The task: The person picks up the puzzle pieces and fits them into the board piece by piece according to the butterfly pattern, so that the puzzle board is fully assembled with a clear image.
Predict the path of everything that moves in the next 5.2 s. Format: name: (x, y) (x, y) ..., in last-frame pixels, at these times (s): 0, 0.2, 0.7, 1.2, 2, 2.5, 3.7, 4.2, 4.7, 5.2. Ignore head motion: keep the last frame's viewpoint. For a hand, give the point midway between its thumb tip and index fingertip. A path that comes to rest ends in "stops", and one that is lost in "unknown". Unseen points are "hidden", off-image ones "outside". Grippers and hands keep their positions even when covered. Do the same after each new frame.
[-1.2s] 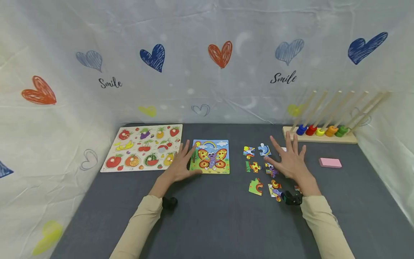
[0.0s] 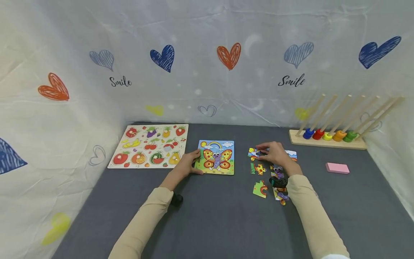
jigsaw piece with sun: (253, 153) (252, 152) (242, 147) (220, 147) (206, 145) stops
right hand: (255, 154) (255, 153) (246, 147) (224, 146) (206, 145) (206, 145) (207, 147) (213, 145) (260, 146) (273, 151)

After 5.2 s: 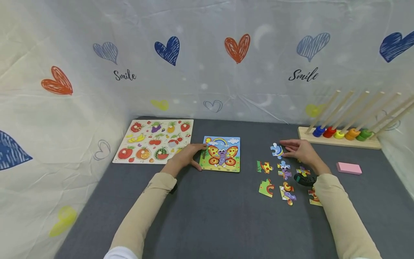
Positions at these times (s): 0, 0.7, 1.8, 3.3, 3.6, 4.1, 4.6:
right hand: (281, 149) (280, 149) (276, 151) (300, 147) (297, 148) (287, 147) (276, 147)

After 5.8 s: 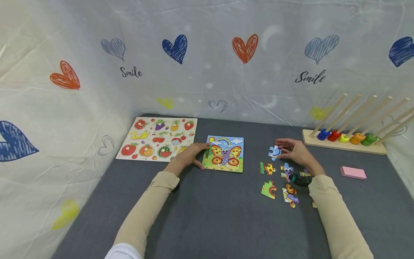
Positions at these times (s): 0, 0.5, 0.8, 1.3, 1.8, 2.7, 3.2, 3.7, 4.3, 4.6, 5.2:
blue jigsaw piece with rainbow: (275, 152) (273, 152) (271, 151) (270, 152) (271, 151) (268, 145) (252, 142) (235, 143) (225, 143) stops
right hand: (276, 149) (277, 148) (274, 148) (272, 150) (274, 152) (273, 144) (255, 141) (240, 141) (229, 141) (227, 141) (225, 142)

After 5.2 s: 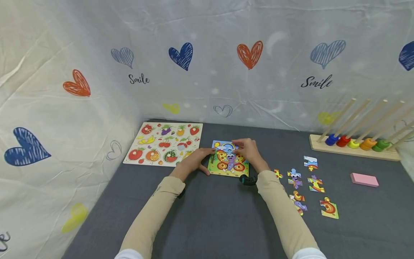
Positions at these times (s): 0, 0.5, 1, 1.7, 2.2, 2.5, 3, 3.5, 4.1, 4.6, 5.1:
right hand: (231, 147) (231, 146) (233, 146) (233, 147) (232, 147) (237, 145) (268, 144) (290, 149) (315, 159) (317, 162) (312, 162)

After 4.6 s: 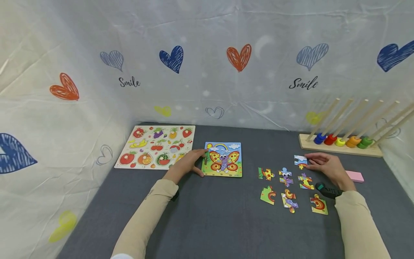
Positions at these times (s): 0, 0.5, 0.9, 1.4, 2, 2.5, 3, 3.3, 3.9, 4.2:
blue jigsaw piece with cloud: (300, 160) (299, 160) (300, 157) (298, 159) (281, 156) (265, 153) (247, 149) (239, 147) (235, 147) (233, 148)
right hand: (306, 161) (302, 161) (303, 159) (304, 160) (285, 157) (269, 152) (250, 148) (242, 148) (237, 146) (235, 147)

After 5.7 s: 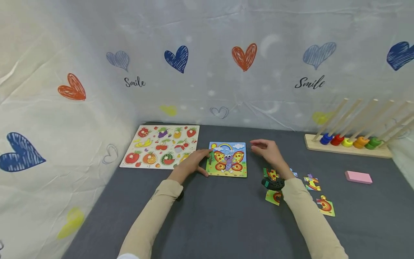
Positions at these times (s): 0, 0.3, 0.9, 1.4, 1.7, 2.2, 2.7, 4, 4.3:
green jigsaw piece with yellow spotted wing: (270, 173) (270, 173) (270, 173) (271, 175) (271, 175) (268, 173) (268, 173) (234, 161) (222, 161)
right hand: (250, 145) (267, 152) (276, 166) (274, 173) (272, 175) (270, 173) (270, 172) (238, 162) (226, 160)

